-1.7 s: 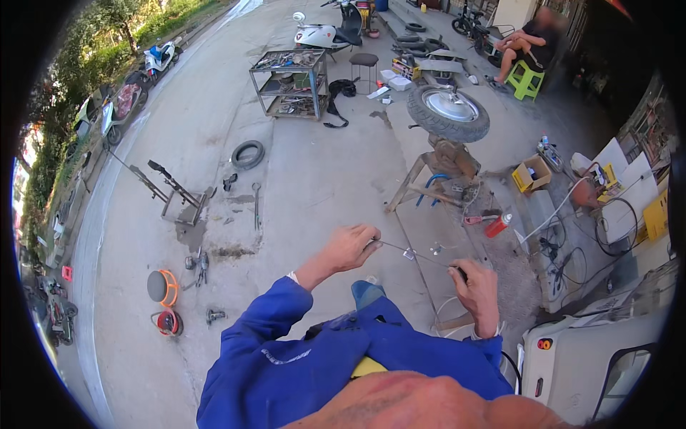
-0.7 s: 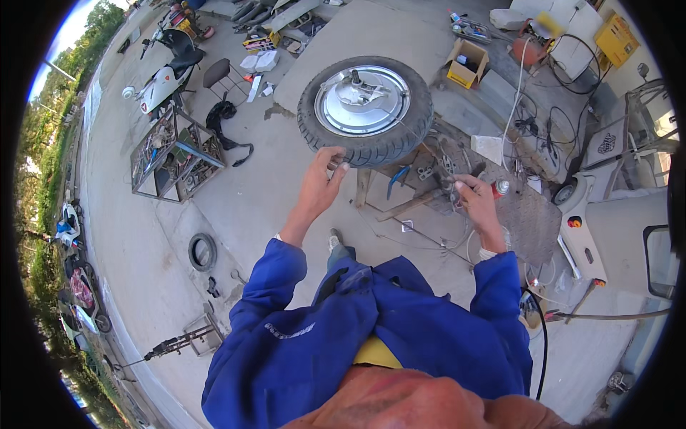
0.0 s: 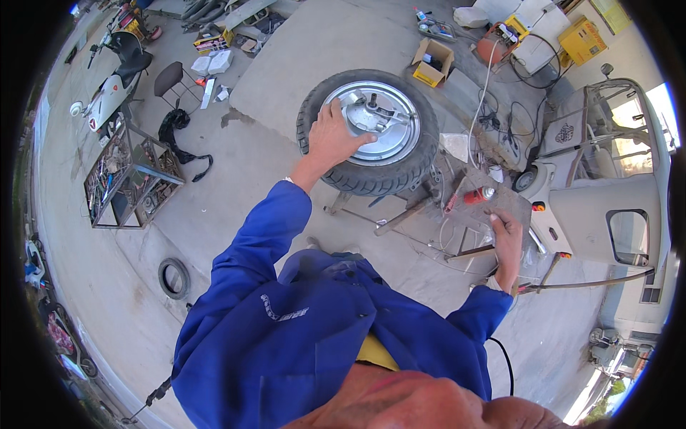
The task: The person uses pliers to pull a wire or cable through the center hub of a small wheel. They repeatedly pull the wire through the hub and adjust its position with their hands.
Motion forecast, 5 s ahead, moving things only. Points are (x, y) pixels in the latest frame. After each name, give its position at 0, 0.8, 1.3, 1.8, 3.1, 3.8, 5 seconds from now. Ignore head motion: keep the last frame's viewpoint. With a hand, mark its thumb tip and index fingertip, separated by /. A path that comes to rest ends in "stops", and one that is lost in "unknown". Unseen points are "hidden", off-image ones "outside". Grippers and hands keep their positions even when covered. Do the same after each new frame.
thin metal wire: (472, 209) (422, 131) (401, 74) (373, 66) (329, 71) (339, 66) (373, 99)
left hand: (370, 138)/(336, 100) (379, 122)/(384, 112) (357, 88)/(358, 84) (349, 91)/(350, 90) (337, 75)/(340, 79) (341, 44)/(352, 55) (334, 129)/(334, 121)
right hand: (492, 219)/(488, 212) (462, 149)/(464, 147) (445, 56)/(454, 50) (396, 31)/(405, 28) (349, 119)/(357, 109) (338, 124)/(344, 128) (401, 83)/(413, 84)

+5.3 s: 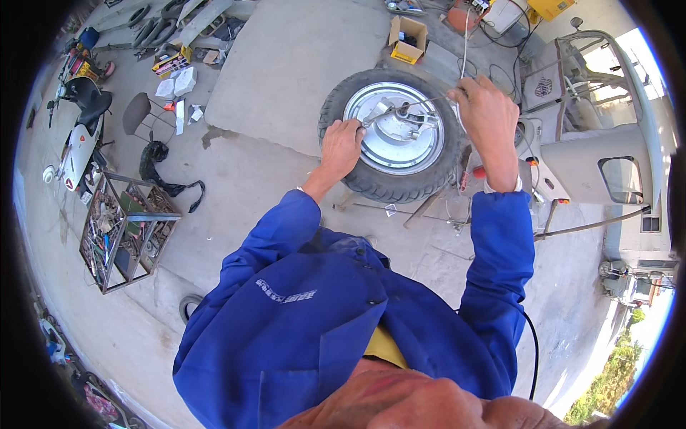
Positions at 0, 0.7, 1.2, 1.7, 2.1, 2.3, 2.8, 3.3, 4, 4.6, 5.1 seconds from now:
thin metal wire: (405, 106) (405, 135) (378, 102) (389, 113) (371, 122) (374, 129) (368, 122) (359, 113) (399, 110) (361, 114) (354, 109)
left hand: (362, 133)/(359, 130) (367, 132)/(361, 134) (369, 137)/(364, 145) (374, 140)/(376, 154) (375, 145)/(380, 157) (384, 153)/(389, 163) (403, 142)/(408, 143) (371, 122)/(364, 103) (428, 87)/(427, 93) (369, 58)/(370, 70) (361, 51)/(348, 73)
right hand: (452, 93)/(465, 94) (441, 160)/(449, 168) (401, 66)/(405, 66) (431, 115)/(431, 114) (400, 91)/(400, 92) (395, 103)/(395, 104) (368, 108)/(370, 109) (376, 110)/(374, 98) (389, 171)/(401, 155) (407, 157)/(408, 155) (414, 145)/(416, 146)

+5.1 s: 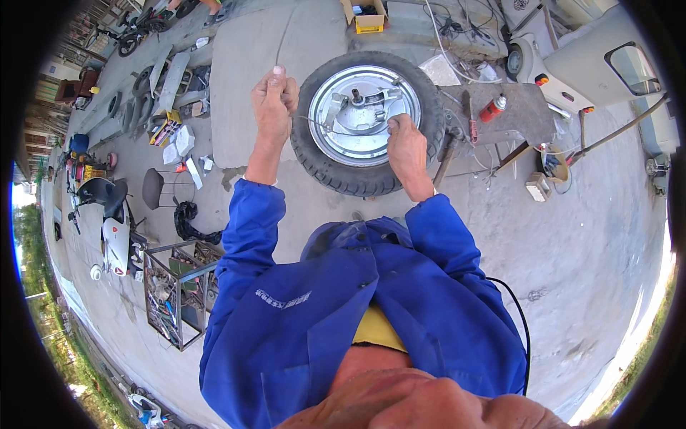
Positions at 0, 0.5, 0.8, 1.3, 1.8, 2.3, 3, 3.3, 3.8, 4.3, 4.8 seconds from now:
thin metal wire: (309, 120) (319, 123) (316, 122) (327, 127) (331, 127) (329, 127) (321, 136) (313, 116) (320, 122) (330, 134) (337, 135)
left hand: (279, 68)/(281, 94) (310, 76)/(303, 100) (300, 74)/(300, 104) (317, 89)/(338, 100) (323, 94)/(342, 101) (320, 95)/(340, 101) (300, 100)/(315, 102) (292, 55)/(307, 65) (306, 65)/(313, 88) (320, 76)/(323, 103) (336, 73)/(333, 102)
right hand: (391, 123)/(395, 122) (393, 119)/(395, 116) (393, 118)/(395, 115) (393, 115)/(395, 113) (399, 111)/(400, 112) (394, 126)/(396, 118) (383, 131)/(384, 127) (388, 129)/(388, 126) (396, 131)/(396, 130) (404, 143)/(404, 140) (407, 138)/(405, 134)

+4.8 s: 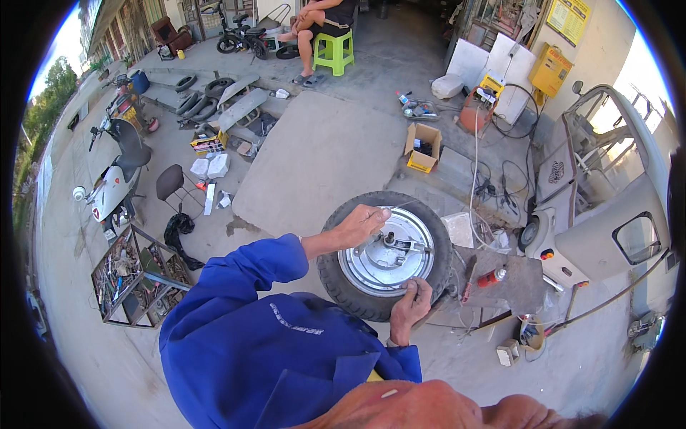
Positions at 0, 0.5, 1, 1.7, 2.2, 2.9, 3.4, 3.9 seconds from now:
left hand: (386, 210)/(371, 231) (367, 224)/(365, 232) (364, 242)/(365, 230) (364, 245)/(360, 237) (365, 237)/(360, 239) (348, 219)/(348, 232) (344, 223)/(341, 241) (341, 223)/(337, 243)
right hand: (412, 283)/(412, 280) (418, 264)/(419, 261) (418, 254)/(420, 251) (417, 254)/(419, 251) (421, 255)/(422, 253) (413, 258)/(413, 257) (434, 237)/(428, 255) (435, 226)/(425, 249)

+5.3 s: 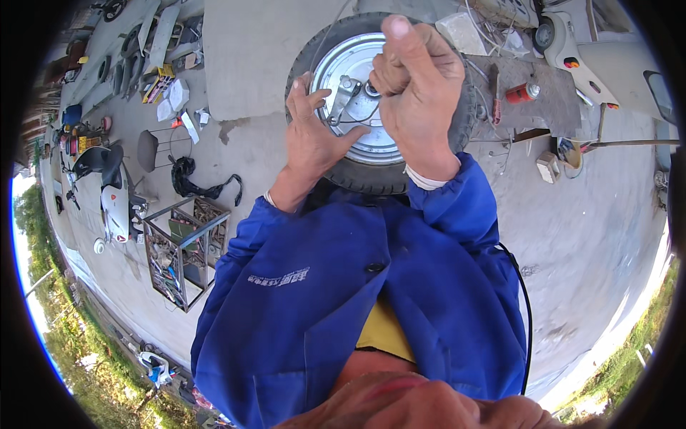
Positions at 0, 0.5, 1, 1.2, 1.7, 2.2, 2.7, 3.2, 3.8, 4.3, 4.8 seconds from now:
thin metal wire: (345, 122) (368, 114) (380, 114) (381, 113) (404, 108) (402, 113) (386, 114) (384, 113) (395, 125) (408, 136) (430, 134)
left hand: (362, 125)/(302, 77) (367, 118)/(336, 73) (366, 120)/(335, 75) (365, 120)/(333, 74) (367, 118)/(327, 71) (365, 120)/(336, 76) (370, 122)/(345, 88) (369, 94)/(358, 115) (424, 155)/(402, 147) (430, 152)/(416, 144) (428, 145)/(425, 131)
right hand: (397, 24)/(404, 69) (485, 46)/(472, 84) (498, 84)/(480, 112) (490, 85)/(474, 112) (477, 80)/(468, 110) (473, 95)/(459, 108) (446, 122)/(446, 118) (429, 146)/(429, 146) (394, 159)/(390, 165) (379, 159)/(387, 139) (380, 162)/(380, 154)

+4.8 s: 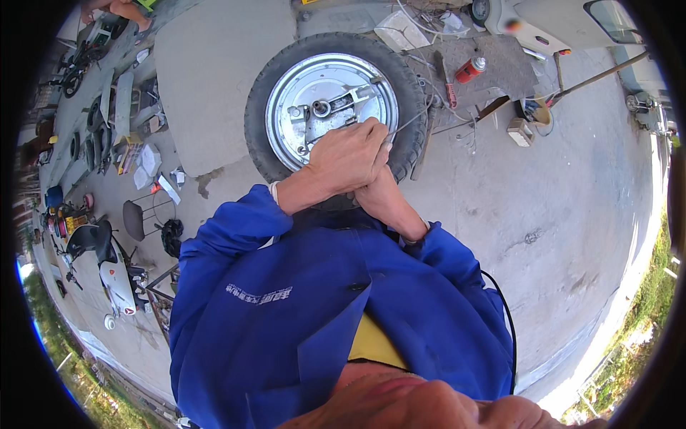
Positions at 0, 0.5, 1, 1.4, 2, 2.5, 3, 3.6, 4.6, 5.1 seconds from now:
thin metal wire: (386, 137) (376, 139) (327, 188) (303, 212) (282, 235) (317, 275) (340, 299) (329, 304) hidden hidden
left hand: (386, 149)/(380, 137) (385, 145)/(383, 129) (384, 115)/(366, 98) (374, 105)/(358, 91) (293, 247)/(286, 244) (356, 324)/(360, 322) (336, 285)/(339, 280) (318, 292)/(321, 288) (325, 289)/(327, 279) (349, 292)/(349, 282)
right hand: (348, 177)/(346, 171) (395, 142)/(393, 124) (395, 121)/(398, 115) (385, 127)/(389, 120) (340, 188)/(337, 158) (282, 205)/(273, 188) (270, 192)/(270, 189) (192, 221)/(194, 219) (224, 329)/(223, 328) (290, 342)/(289, 339)

